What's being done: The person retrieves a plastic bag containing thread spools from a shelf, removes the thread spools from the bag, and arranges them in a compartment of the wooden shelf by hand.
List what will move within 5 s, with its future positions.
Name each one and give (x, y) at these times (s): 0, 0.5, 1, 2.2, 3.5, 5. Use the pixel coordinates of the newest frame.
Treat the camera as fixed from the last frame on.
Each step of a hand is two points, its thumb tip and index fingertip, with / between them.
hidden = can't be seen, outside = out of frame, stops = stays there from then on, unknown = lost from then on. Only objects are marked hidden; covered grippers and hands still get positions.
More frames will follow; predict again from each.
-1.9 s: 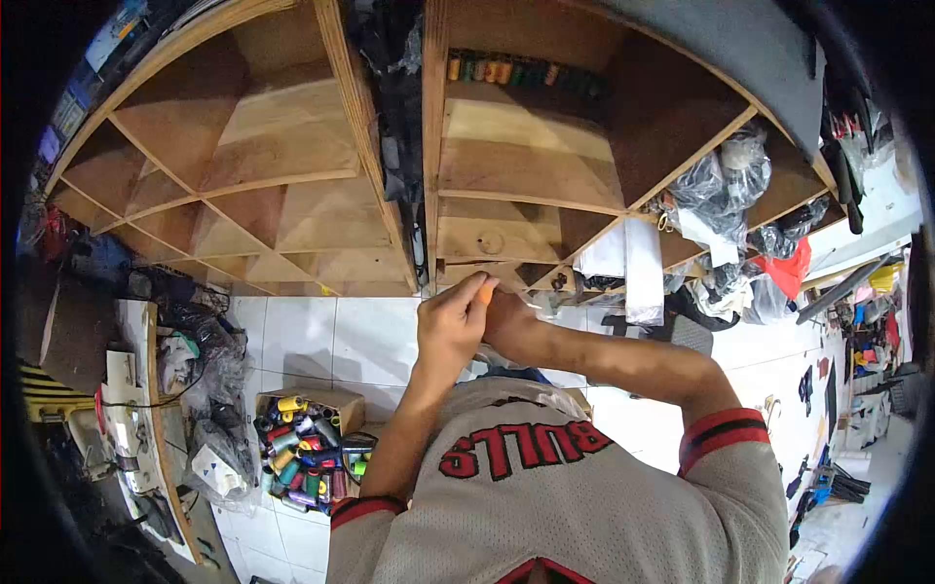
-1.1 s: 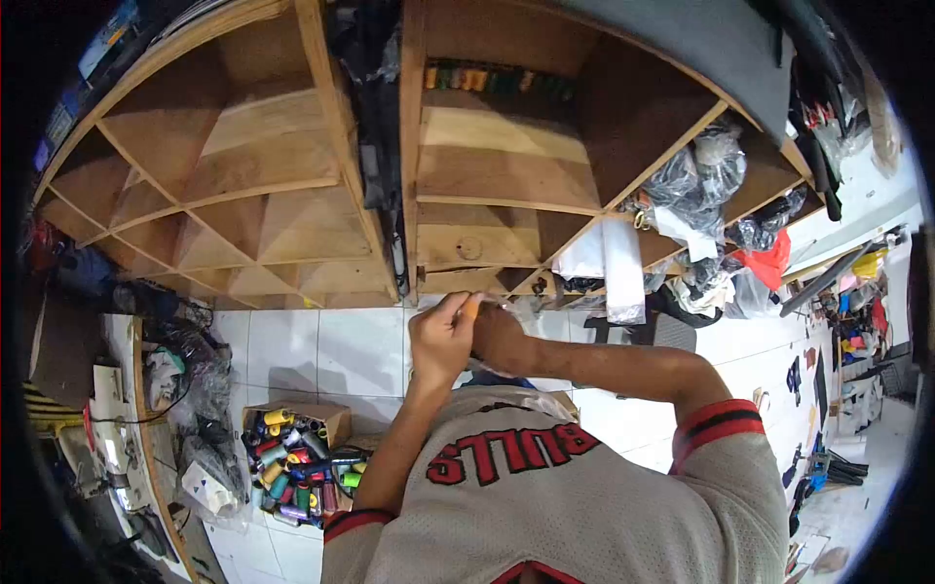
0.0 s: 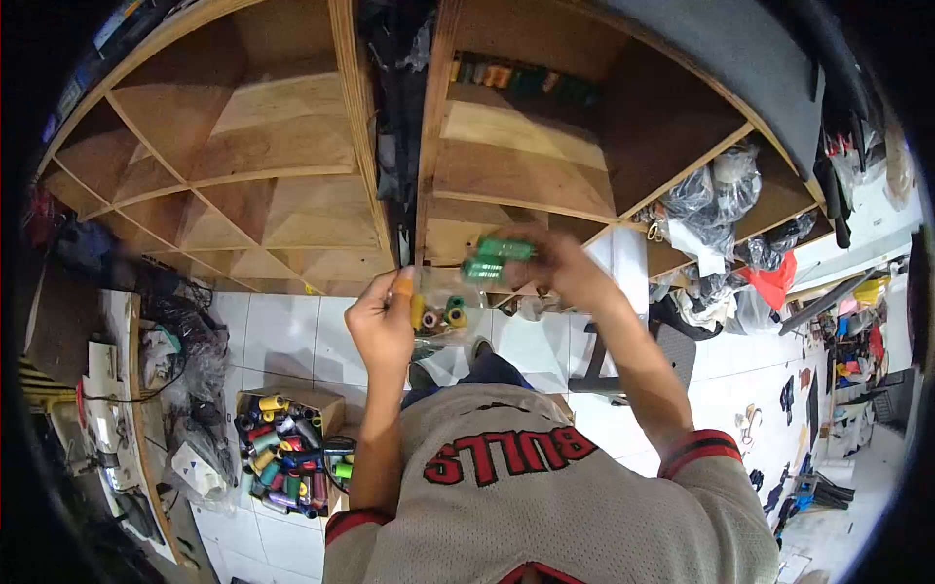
clear plastic bag of thread spools: (446, 314) (439, 315) (432, 307) (420, 328) (417, 325) (462, 347)
green thread spool: (505, 250) (540, 150) (563, 110) hidden hidden hidden
green thread spool: (484, 270) (524, 157) (525, 159) (525, 159) hidden hidden
left hand: (405, 276)/(406, 275) (402, 281)/(403, 279) (396, 281)/(399, 283) (380, 318)/(382, 320) (379, 317)/(380, 317) (438, 290)/(437, 290)
right hand: (507, 268)/(496, 240) (535, 158)/(544, 143) (584, 109)/(566, 103) (537, 90)/(545, 86) (552, 82)/(559, 78) (436, 335)/(434, 329)

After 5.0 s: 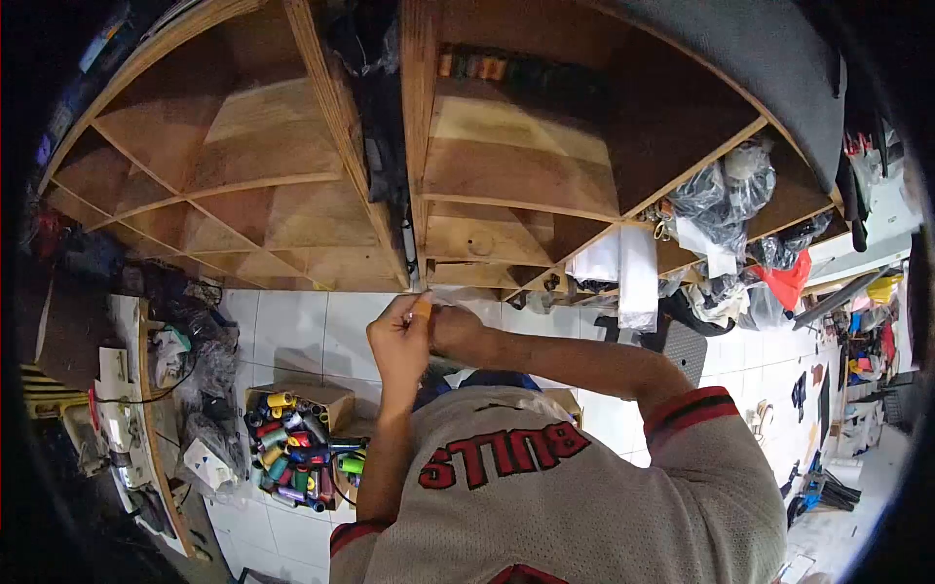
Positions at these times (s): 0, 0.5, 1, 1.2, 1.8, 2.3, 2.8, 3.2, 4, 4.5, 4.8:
clear plastic bag of thread spools: (450, 359) (456, 314) (445, 313) (443, 312) (437, 305) (453, 353) (458, 366) (452, 328) (469, 306) (468, 309) (460, 311)
left hand: (425, 301)/(424, 300) (423, 293)/(425, 296) (410, 301)/(414, 306) (408, 300)/(412, 304) (400, 290)/(404, 295) (428, 292)/(427, 297) (432, 300)/(431, 304) (424, 283)/(428, 285) (434, 285)/(439, 291) (437, 290)/(442, 297) (425, 293)/(433, 299)
right hand: (429, 342)/(428, 336) (575, 130)/(577, 117) (567, 75)/(570, 67) (561, 74)/(571, 64) (526, 135)/(517, 133) (419, 325)/(409, 318) (439, 348)/(437, 346) (465, 328)/(442, 318) (571, 88)/(584, 77) (567, 81)/(575, 75) (576, 97)/(573, 93)

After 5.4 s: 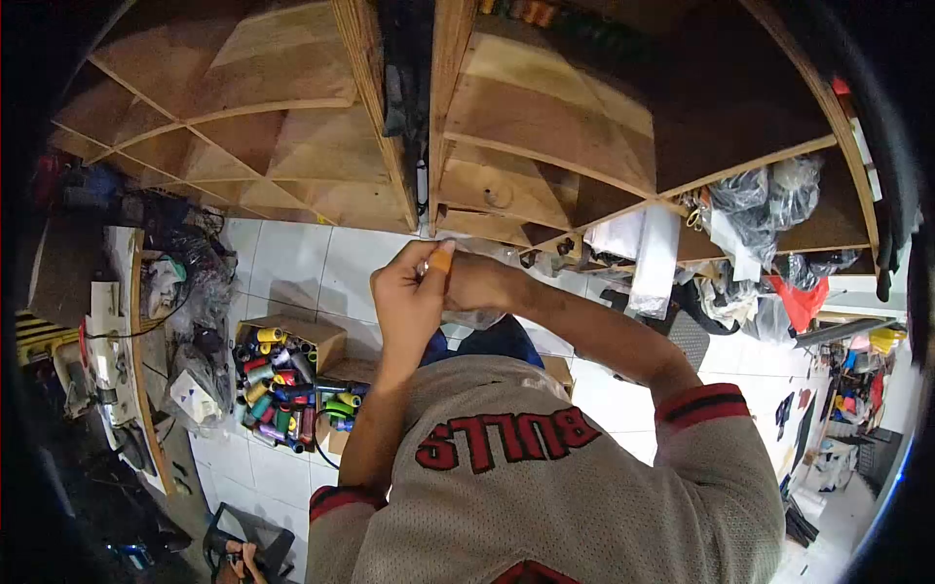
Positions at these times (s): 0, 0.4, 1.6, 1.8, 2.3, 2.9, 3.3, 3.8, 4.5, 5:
clear plastic bag of thread spools: (470, 315) (454, 326) (461, 275) (450, 272) (438, 264) (436, 262) (434, 263) (428, 306) (432, 325) (436, 271)
left hand: (445, 247)/(442, 252) (425, 254)/(427, 263) (425, 249)/(430, 258) (412, 247)/(416, 257) (397, 246)/(402, 255) (400, 245)/(404, 251) (399, 239)/(404, 246) (403, 239)/(404, 243) (404, 253)/(407, 262) (391, 238)/(401, 248)
right hand: (434, 294)/(423, 277) (427, 308)/(421, 286) (645, 35)/(650, 32) (642, 33)/(645, 25) (644, 44)/(644, 38) (637, 56)/(640, 60) (620, 54)/(613, 54) (420, 286)/(409, 282) (420, 308)/(412, 298) (524, 74)/(534, 59)

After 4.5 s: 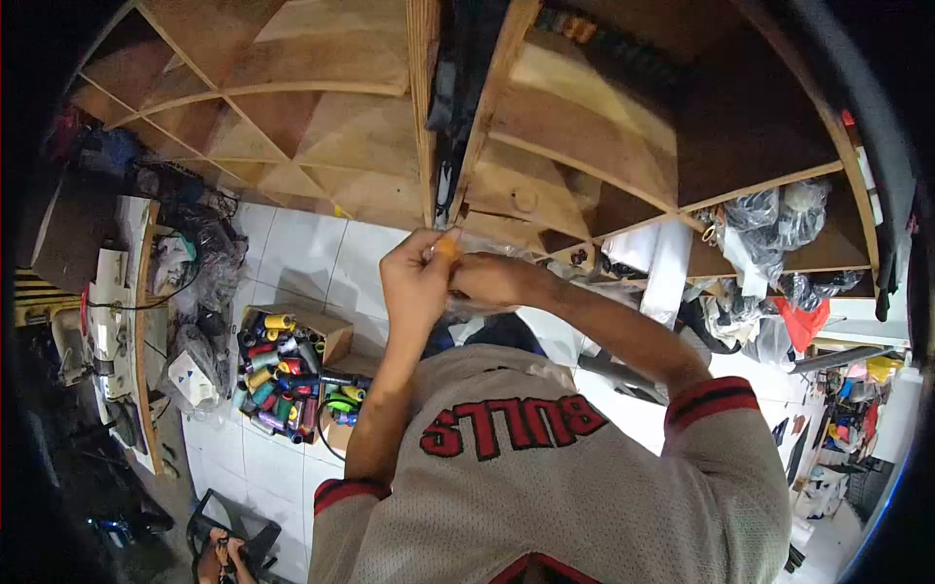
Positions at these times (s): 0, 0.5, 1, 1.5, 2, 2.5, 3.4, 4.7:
clear plastic bag of thread spools: (473, 310) (483, 257) (478, 258) (453, 261) (460, 303) (471, 325) (494, 265) (456, 262)
teal thread spool: hidden (562, 80) hidden hidden hidden hidden (535, 18) (535, 18)
yellow thread spool: hidden hidden hidden hidden hidden hidden (567, 115) (545, 24)
green thread spool: hidden hidden hidden hidden hidden hidden (492, 252) (452, 252)
left hand: (452, 237)/(453, 248) (444, 221)/(450, 233) (431, 232)/(437, 237) (408, 238)/(413, 246) (438, 237)/(440, 247) (454, 238)/(454, 253) (463, 222)/(466, 237) (421, 232)/(427, 246)
right hand: (454, 297)/(446, 287) (580, 85)/(588, 72) (537, 15)/(550, 6) (542, 21)/(556, 26) (454, 285)/(445, 279) (431, 296)/(419, 285) (586, 119)/(565, 112) (552, 56)/(544, 54)

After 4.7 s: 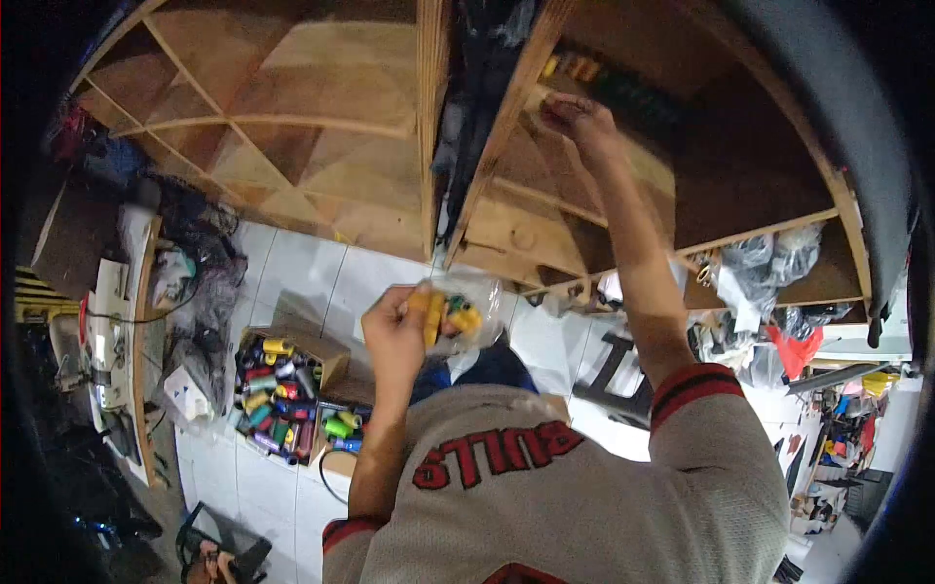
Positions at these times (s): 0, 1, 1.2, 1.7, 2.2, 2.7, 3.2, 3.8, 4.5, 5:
clear plastic bag of thread spools: (460, 314) (467, 351) (474, 323) (479, 316) (466, 312) (441, 302) (453, 344) (450, 347) (473, 304) (469, 296)
yellow thread spool: hidden (453, 335) (518, 289) (605, 135) (588, 105) (574, 84) (564, 68) stops
green thread spool: (456, 304) (471, 308) (474, 309) (477, 302) (462, 298) (432, 287) hidden hidden (468, 293) (464, 286)
left hand: (427, 284)/(432, 297) (447, 294)/(451, 298) (443, 289)/(447, 292) (447, 288)/(450, 290) (432, 289)/(436, 294) (400, 282)/(402, 286) (427, 286)/(430, 295) (433, 279)/(434, 288) (440, 267)/(443, 276) (432, 265)/(436, 278)
right hand: (558, 103)/(550, 98) (458, 336)/(458, 325) (526, 284)/(507, 257) (621, 133)/(619, 119) (565, 65)/(574, 67) (577, 72)/(584, 77) (430, 323)/(428, 309) (435, 344)/(442, 328) (599, 66)/(604, 74) (577, 66)/(584, 70)

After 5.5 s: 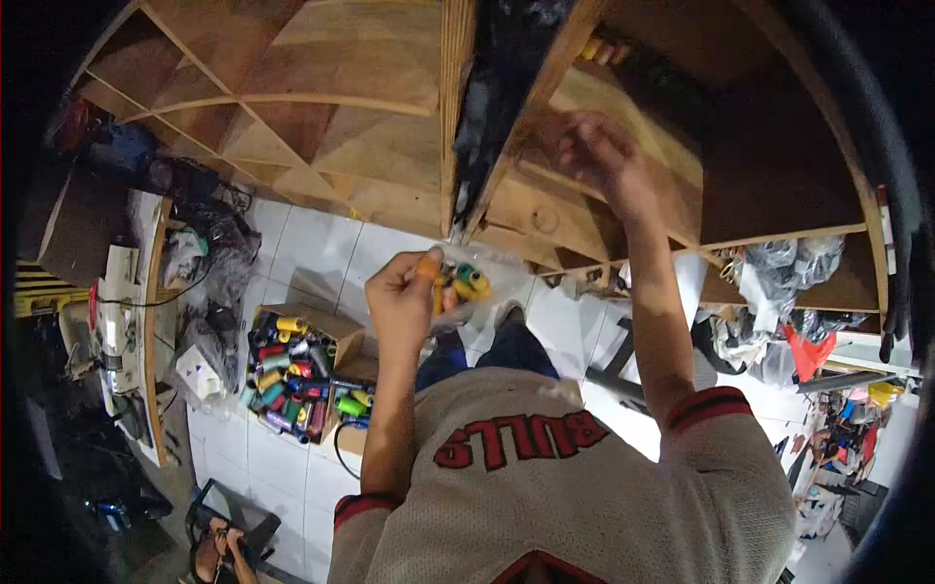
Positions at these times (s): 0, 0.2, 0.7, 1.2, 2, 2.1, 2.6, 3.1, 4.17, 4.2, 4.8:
clear plastic bag of thread spools: (470, 285) (470, 325) (488, 352) (504, 324) (505, 296) (499, 295) (491, 292) (497, 328) (525, 344) (525, 342) (540, 291)
salmon pink thread spool: hidden hidden hidden (512, 298) hidden hidden hidden (627, 64) stops
green thread spool: (466, 273) hidden hidden hidden (494, 282) (489, 281) (483, 279) hidden hidden hidden (616, 234)
left hand: (436, 253)/(441, 261) (449, 259)/(450, 268) (473, 275)/(470, 285) (479, 268)/(481, 278) (466, 268)/(468, 277) (461, 267)/(463, 277) (451, 268)/(454, 274) (479, 269)/(480, 280) (525, 274)/(521, 288) (524, 272)/(520, 287) (515, 255)/(510, 267)
right hand: (583, 131)/(566, 127) (473, 305)/(458, 292) (472, 323)/(474, 314) (535, 314)/(513, 276) (627, 55)/(633, 58) (627, 51)/(633, 56) (622, 55)/(633, 58) (499, 309)/(487, 299) (501, 307)/(506, 301) (504, 310)/(509, 303) (642, 247)/(629, 213)

